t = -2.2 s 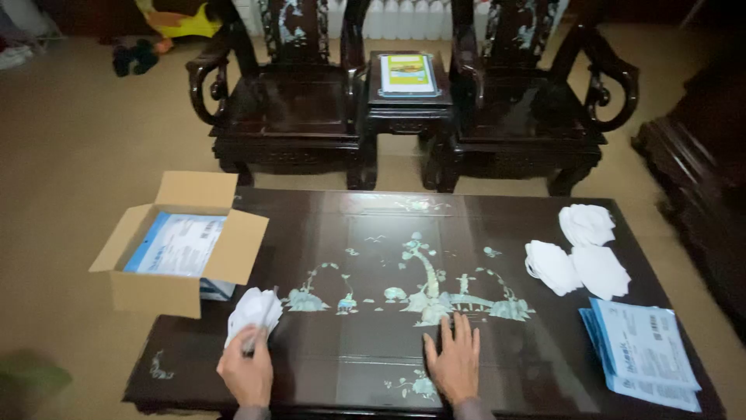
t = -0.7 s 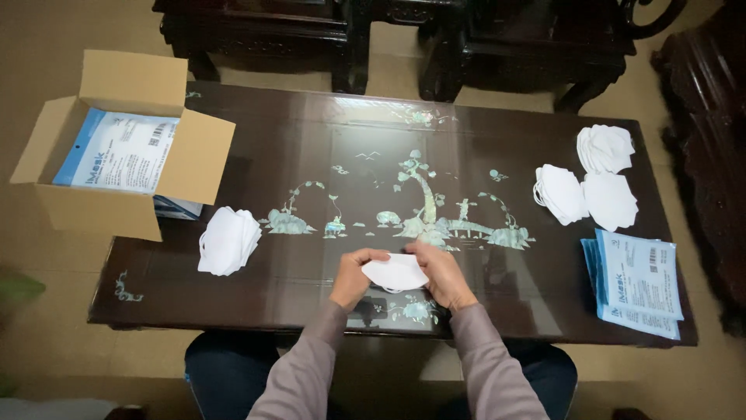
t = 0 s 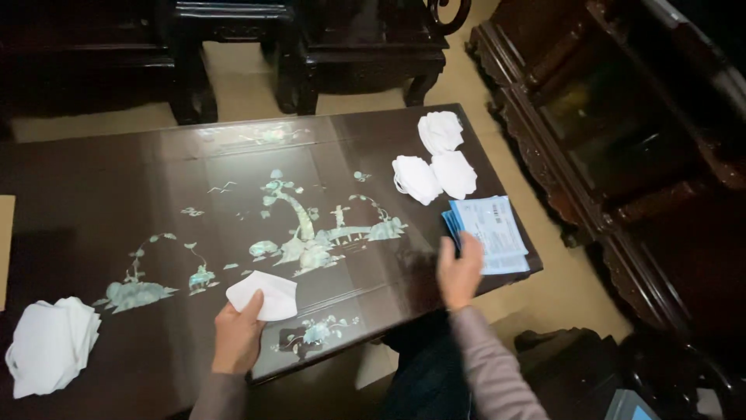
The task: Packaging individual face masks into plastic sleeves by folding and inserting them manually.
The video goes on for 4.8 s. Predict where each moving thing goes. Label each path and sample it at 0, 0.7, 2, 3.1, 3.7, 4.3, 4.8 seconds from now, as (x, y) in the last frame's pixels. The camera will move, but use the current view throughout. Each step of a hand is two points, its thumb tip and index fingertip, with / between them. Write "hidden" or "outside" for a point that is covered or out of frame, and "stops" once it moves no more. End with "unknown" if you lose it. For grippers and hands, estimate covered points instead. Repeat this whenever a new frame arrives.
blue and white printed plastic sleeve: (488, 228) (461, 211) (331, 274) (298, 298) (306, 300) (304, 296) (390, 263)
white face mask: (263, 296) (268, 297) (280, 302) hidden hidden hidden hidden
left hand: (259, 294)/(260, 291) (263, 294)/(265, 290) (276, 299)/(272, 306) (290, 298)/(300, 287) (290, 299)/(291, 295) (288, 309)/(283, 284) (259, 315)/(242, 290)
right hand: (447, 240)/(460, 233) (463, 245)/(460, 240) (316, 305)/(313, 299) (288, 332)/(288, 326) (341, 292)/(337, 288) (295, 307)/(298, 278) (383, 271)/(385, 249)

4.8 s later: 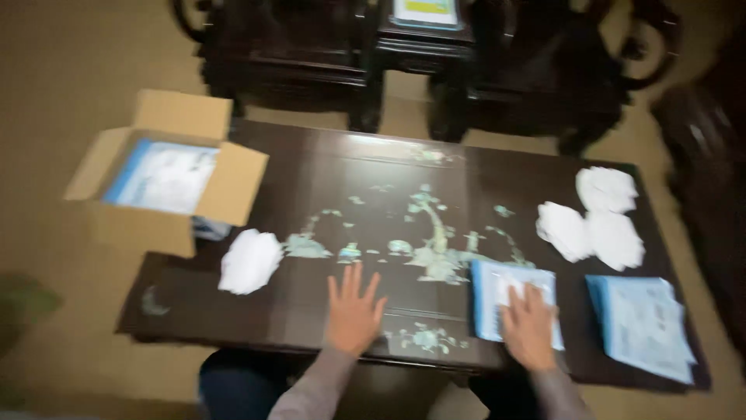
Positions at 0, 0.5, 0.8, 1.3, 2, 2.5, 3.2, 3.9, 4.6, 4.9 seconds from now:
white face mask: (249, 261) (249, 261) (251, 256) (251, 257) (389, 315) (393, 317) (396, 318) (397, 325) (392, 308) (393, 312)
left hand: (385, 301)/(378, 275) (290, 261)/(274, 249) (265, 262)/(244, 250) (252, 267)/(247, 252) (377, 299)/(380, 293) (380, 291)/(390, 291) (384, 291)/(382, 299) (396, 313)/(392, 298) (388, 295)/(392, 294) (391, 298)/(394, 301)
right hand: (504, 309)/(511, 288) (407, 315)/(413, 290) (406, 315)/(413, 291) (406, 315)/(413, 290) (408, 311)/(402, 283) (405, 295)/(405, 306) (405, 293)/(398, 297) (402, 317)/(403, 301) (473, 296)/(485, 286) (474, 304)/(489, 303)

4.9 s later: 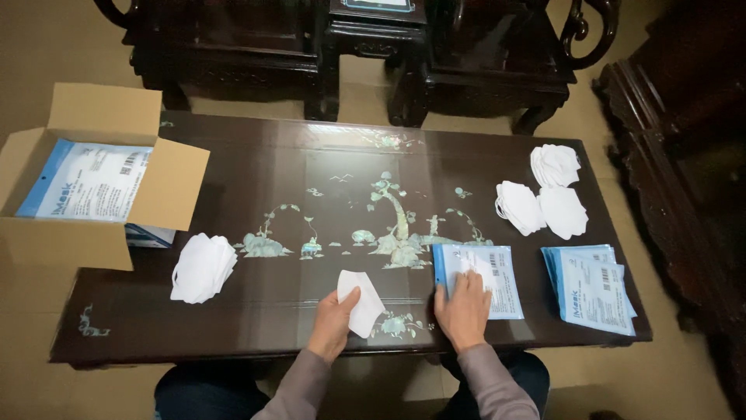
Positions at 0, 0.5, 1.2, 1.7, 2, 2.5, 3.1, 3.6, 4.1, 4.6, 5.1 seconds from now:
blue and white printed plastic sleeve: (478, 281) (448, 284) (437, 291) (405, 292) (395, 290) (392, 289) (414, 285) (487, 283) stops
white face mask: (361, 303) (399, 300) (408, 295) hidden hidden hidden hidden hidden hidden hidden hidden
white face mask: (202, 268) (202, 268) (202, 268) (202, 268) (202, 268) (202, 268) (202, 268) (202, 268) (202, 268) (207, 258) (364, 306)
left hand: (358, 289)/(362, 291) (396, 289)/(402, 282) (406, 285)/(409, 301) (398, 291)/(408, 286) (387, 291)/(385, 286) (379, 281)/(370, 294) (353, 285)/(345, 261) (331, 285)/(320, 259) (230, 262)/(211, 249) (198, 268)/(196, 255) (353, 288)/(359, 283)
right hand: (440, 286)/(454, 284) (419, 305)/(426, 295) (420, 298)/(423, 291) (405, 310)/(414, 294) (435, 288)/(440, 274) (413, 287)/(421, 262) (407, 286)/(418, 263) (472, 284)/(481, 264) (387, 297)/(394, 271) (387, 296)/(393, 271) (383, 302)/(377, 280)

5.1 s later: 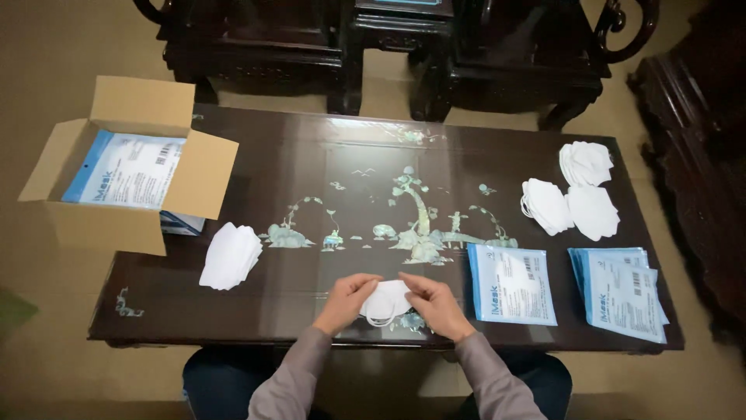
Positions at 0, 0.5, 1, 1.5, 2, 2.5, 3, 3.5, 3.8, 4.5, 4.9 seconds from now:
blue and white printed plastic sleeve: (512, 285) (512, 285) (512, 285) (512, 285) (512, 285) (515, 285) (511, 283) (471, 283) (457, 291) (419, 291) (414, 285)
white face mask: (386, 301) (386, 301) (391, 305) (392, 308) (383, 296) (390, 300) (417, 303) (430, 306) (426, 294) hidden hidden
left hand: (375, 282)/(381, 277) (367, 271)/(381, 282) (379, 289)/(371, 278) (387, 300)/(381, 295) (382, 282)/(383, 283) (389, 284)/(392, 286) (415, 289)/(419, 287) (426, 293)/(428, 305) (426, 284)/(443, 291) (413, 286)/(420, 280) (398, 275)/(402, 280)
right hand: (405, 297)/(399, 276) (396, 279)/(398, 294) (396, 288)/(410, 290) (400, 302)/(398, 297) (462, 275)/(465, 267) (478, 289)/(485, 289) (481, 293)/(486, 291) (455, 296)/(459, 297) (438, 305)/(442, 298) (459, 286)/(474, 270) (449, 285)/(453, 273)

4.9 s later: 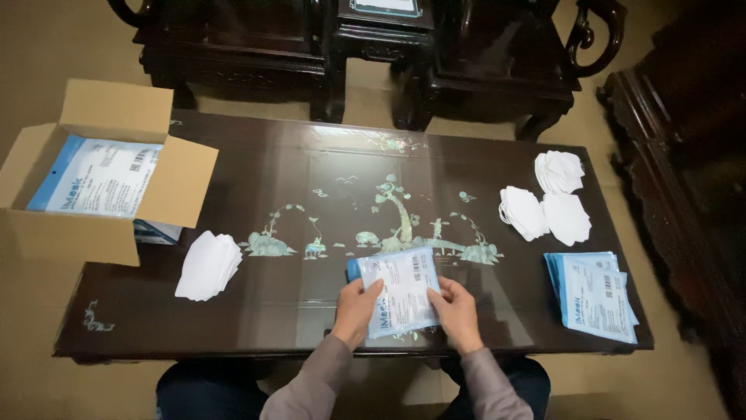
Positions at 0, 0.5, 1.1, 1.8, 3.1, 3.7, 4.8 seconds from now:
blue and white printed plastic sleeve: (395, 292) (395, 296) (494, 291) (502, 291) stops
white face mask: (207, 266) (207, 266) (207, 266) (207, 266) (368, 316) (372, 308) (370, 300)
left hand: (379, 281)/(383, 287) (377, 296)/(376, 274) (341, 289)/(332, 263) (267, 266)/(255, 251) (365, 292)/(370, 293) (360, 282)/(361, 289) (367, 289)/(368, 283)
right hand: (430, 291)/(434, 279) (383, 295)/(396, 268) (478, 289)/(492, 269) (392, 296)/(402, 269) (377, 307)/(370, 294) (382, 287)/(383, 297) (389, 294)/(388, 300)

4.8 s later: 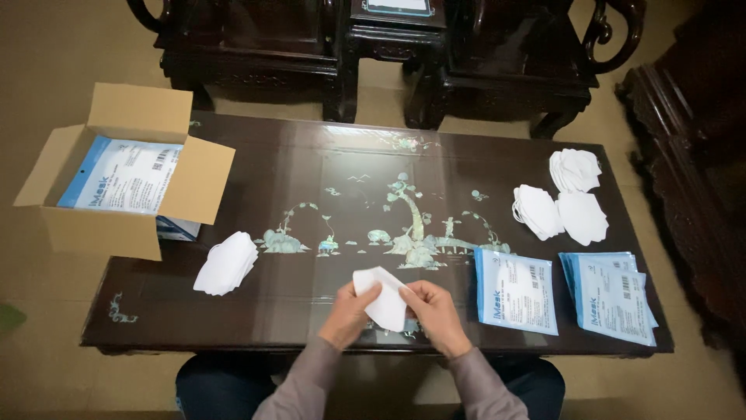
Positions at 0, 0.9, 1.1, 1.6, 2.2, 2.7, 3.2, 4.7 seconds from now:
blue and white printed plastic sleeve: (515, 291) (489, 288) (452, 292) (448, 291) (426, 291) (410, 293) (410, 294) (515, 293)
white face mask: (382, 297) (397, 300) (409, 300) (413, 303) hidden hidden hidden hidden
left hand: (380, 286)/(381, 281) (397, 292)/(403, 293) (410, 291)/(414, 298) (415, 298)/(416, 310) (409, 280)/(428, 284) (397, 286)/(388, 296) (394, 284)/(394, 290) (340, 278)/(328, 257)
right hand: (401, 291)/(400, 298) (461, 295)/(465, 300) (430, 312)/(433, 295) (429, 305)/(435, 297) (409, 315)/(416, 319) (448, 293)/(446, 280) (406, 289)/(419, 263) (397, 290)/(409, 262)

